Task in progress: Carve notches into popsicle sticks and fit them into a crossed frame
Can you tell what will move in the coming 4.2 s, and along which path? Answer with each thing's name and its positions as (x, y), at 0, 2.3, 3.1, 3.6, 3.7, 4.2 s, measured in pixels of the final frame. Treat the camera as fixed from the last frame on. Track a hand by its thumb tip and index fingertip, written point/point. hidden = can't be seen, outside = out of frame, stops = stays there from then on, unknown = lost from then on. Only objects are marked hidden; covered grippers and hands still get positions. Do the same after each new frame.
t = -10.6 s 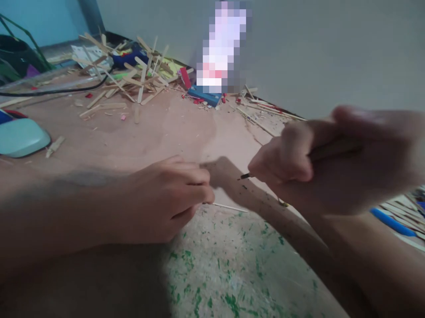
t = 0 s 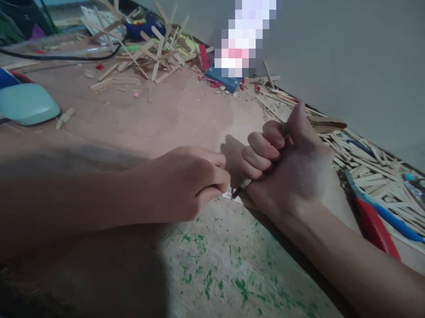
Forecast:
wooden-handled carving chisel: (262, 162) (270, 165) (330, 151) (323, 183) (322, 188) (291, 190)
right hand: (306, 86)/(284, 147) (306, 108)/(294, 156) unknown

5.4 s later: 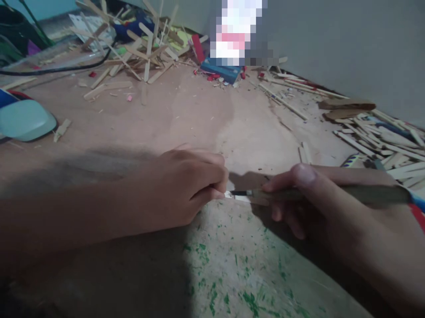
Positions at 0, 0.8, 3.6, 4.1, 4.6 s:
wooden-handled carving chisel: (315, 194) (339, 214) hidden (289, 220) (293, 224)
right hand: (289, 164)/(268, 196) (288, 174)/(269, 202) unknown

